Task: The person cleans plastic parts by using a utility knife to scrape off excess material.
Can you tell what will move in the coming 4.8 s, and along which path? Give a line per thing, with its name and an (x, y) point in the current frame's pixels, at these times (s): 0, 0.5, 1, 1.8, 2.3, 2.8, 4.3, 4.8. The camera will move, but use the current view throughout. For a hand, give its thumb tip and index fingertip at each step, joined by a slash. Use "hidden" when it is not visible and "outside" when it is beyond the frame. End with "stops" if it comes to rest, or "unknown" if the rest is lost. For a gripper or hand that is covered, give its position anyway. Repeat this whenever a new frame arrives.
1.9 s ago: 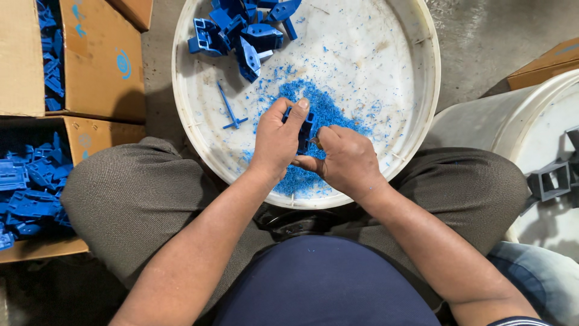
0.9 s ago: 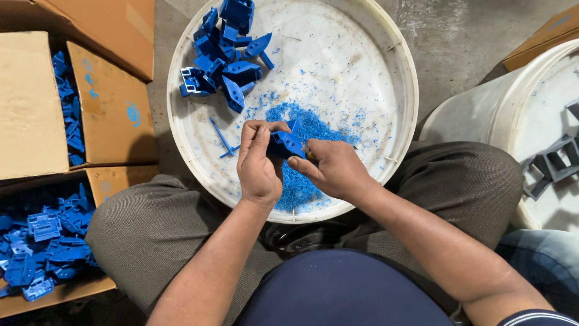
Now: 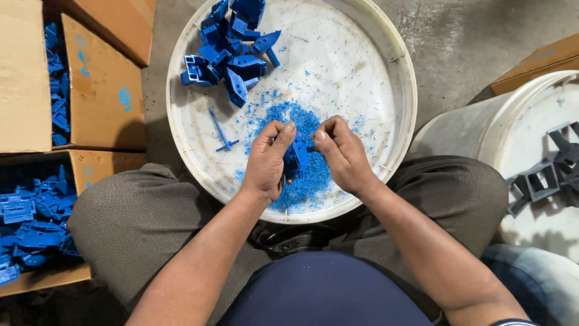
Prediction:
yellow-handled utility knife: (316, 148) (317, 145) (315, 156) (312, 156) (311, 159) (313, 158) (329, 148) (321, 152)
left hand: (290, 126)/(292, 138) (293, 127)/(292, 141) (282, 120)/(282, 136) (283, 120)/(283, 138) (292, 121)/(283, 141) (291, 120)/(285, 142) (294, 125)/(286, 128) (291, 127)/(293, 132)
right hand: (319, 132)/(319, 137) (309, 145)/(314, 146) (293, 177)/(308, 153) (291, 175)/(315, 163) (293, 173)/(313, 162) (289, 182)/(311, 159) (311, 151)/(319, 153) (298, 164)/(307, 156)

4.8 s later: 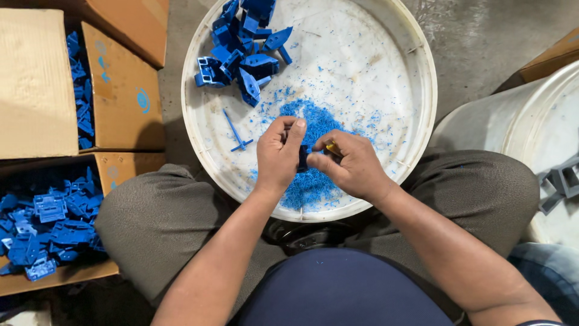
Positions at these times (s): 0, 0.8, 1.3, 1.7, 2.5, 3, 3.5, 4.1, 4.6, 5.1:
yellow-handled utility knife: (331, 148) (317, 157) (315, 169) (315, 159) (314, 163) (315, 165) (316, 169) (334, 145) (326, 143) (324, 145)
left hand: (300, 122)/(304, 127) (309, 134)/(307, 130) (307, 132)/(305, 127) (308, 133)/(306, 128) (307, 130)/(303, 129) (306, 129)/(302, 130) (306, 130)/(302, 129) (297, 120)/(303, 146) (299, 124)/(308, 140) (300, 123)/(310, 139)
right hand: (308, 160)/(318, 152) (296, 188)/(322, 164) (294, 185)/(322, 175) (293, 187)/(324, 166) (293, 184)/(325, 171) (293, 183)/(325, 172) (293, 182)/(325, 177) (316, 150)/(326, 153) (301, 179)/(328, 146) (299, 185)/(328, 148)

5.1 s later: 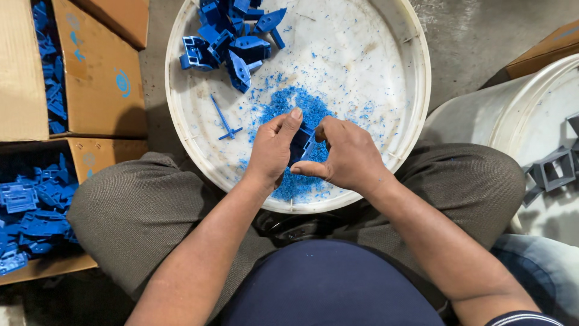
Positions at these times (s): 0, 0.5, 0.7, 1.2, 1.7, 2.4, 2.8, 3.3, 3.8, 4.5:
blue plastic molded part: (299, 143) (301, 142) (303, 143) (300, 133) (305, 132) (295, 142) (295, 141) (295, 141) (298, 141) (291, 133)
yellow-handled utility knife: (319, 135) (317, 139) (317, 142) (328, 139) (323, 139) (313, 149) (309, 147) (309, 146) (311, 147) (341, 120)
left hand: (295, 112)/(304, 129) (298, 113)/(304, 133) (301, 114)/(302, 137) (297, 125)/(299, 128) (300, 135)/(299, 131) (287, 106)/(288, 128) (289, 106)/(286, 130) (293, 106)/(286, 132) (296, 106)/(287, 134) (294, 103)/(294, 124)
right hand: (293, 176)/(323, 138) (292, 174)/(325, 148) (293, 172)/(326, 151) (303, 154)/(326, 147) (301, 152)/(325, 150) (315, 142)/(315, 154) (306, 154)/(307, 147) (306, 154)/(308, 149) (306, 155)/(310, 147) (334, 123)/(327, 110)

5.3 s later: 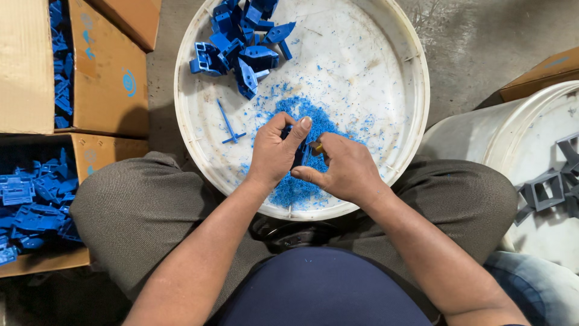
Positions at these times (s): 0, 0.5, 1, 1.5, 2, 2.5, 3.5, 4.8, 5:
blue plastic molded part: (301, 149) (299, 150) (297, 152) (299, 150) (299, 149) (300, 148) (298, 143) (297, 134) (299, 133)
left hand: (308, 121)/(297, 139) (309, 120)/(297, 139) (307, 119)/(297, 137) (310, 119)/(300, 138) (309, 116)/(300, 134) (311, 114)/(299, 135) (306, 110)/(300, 130) (277, 102)/(286, 121) (277, 104)/(287, 120)
right hand: (294, 178)/(323, 157) (293, 179)/(324, 154) (294, 181)/(321, 147) (291, 181)/(319, 151) (290, 176)/(321, 162) (290, 176)/(319, 159) (289, 171)/(322, 163) (294, 160)/(325, 159) (299, 154)/(320, 161)

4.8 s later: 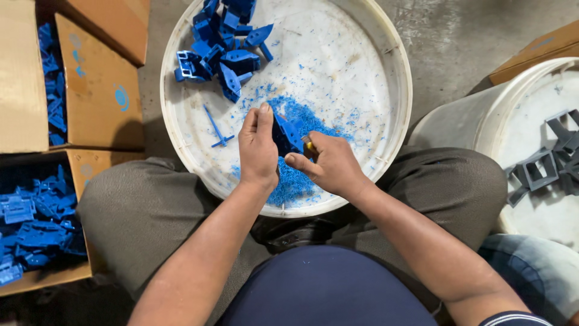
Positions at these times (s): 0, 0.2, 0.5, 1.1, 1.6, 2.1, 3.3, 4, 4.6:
blue plastic molded part: (286, 136) (288, 135) (289, 134) (289, 132) (296, 149) (290, 149) (287, 161) (280, 138) (288, 158)
yellow-handled utility knife: (308, 145) (310, 146) (312, 143) (311, 151) (315, 134) (314, 151) (309, 156) (301, 158) (311, 151)
left hand: (263, 107)/(274, 124) (263, 108)/(275, 122) (264, 109)/(276, 124) (266, 109)/(276, 123) (293, 117)/(292, 131) (286, 115)/(286, 128) (304, 130)/(295, 144) (282, 114)/(273, 123) (302, 132)/(295, 140)
right hand: (285, 161)/(316, 158) (288, 155)/(312, 161) (290, 153)/(315, 159) (292, 155)/(316, 160) (310, 134)/(316, 135) (303, 152)/(313, 154) (299, 158)/(316, 150) (299, 153)/(305, 162) (299, 156)/(316, 146)

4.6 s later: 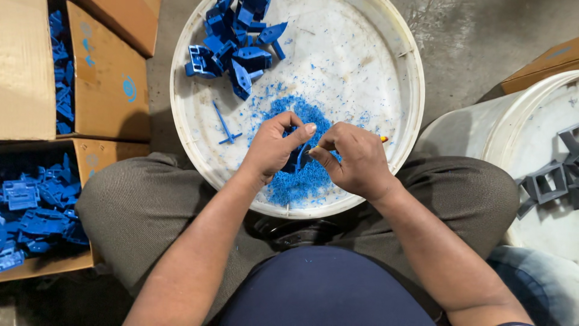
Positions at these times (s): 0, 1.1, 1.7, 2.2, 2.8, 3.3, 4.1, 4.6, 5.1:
blue plastic molded part: (297, 154) (289, 141) (291, 138) (296, 142) (298, 142) (297, 143) (299, 143) (300, 144) (293, 134)
yellow-handled utility knife: (321, 149) (327, 159) (324, 162) (316, 149) (316, 148) (315, 163) (316, 150) (316, 156) (322, 147)
left hand: (312, 128)/(304, 136) (287, 111)/(287, 121) (282, 105)/(284, 118) (293, 108)/(292, 124) (293, 108)/(293, 124) (299, 110)/(295, 128) (284, 103)/(292, 131) (283, 102)/(292, 133) (268, 103)/(288, 116)
right hand: (309, 152)/(326, 144) (306, 183)/(305, 136) (305, 179)/(305, 143) (292, 167)/(313, 148) (294, 166)/(314, 148) (293, 171)/(325, 174) (296, 169)/(318, 155) (296, 167)/(323, 166) (295, 170)/(323, 157)

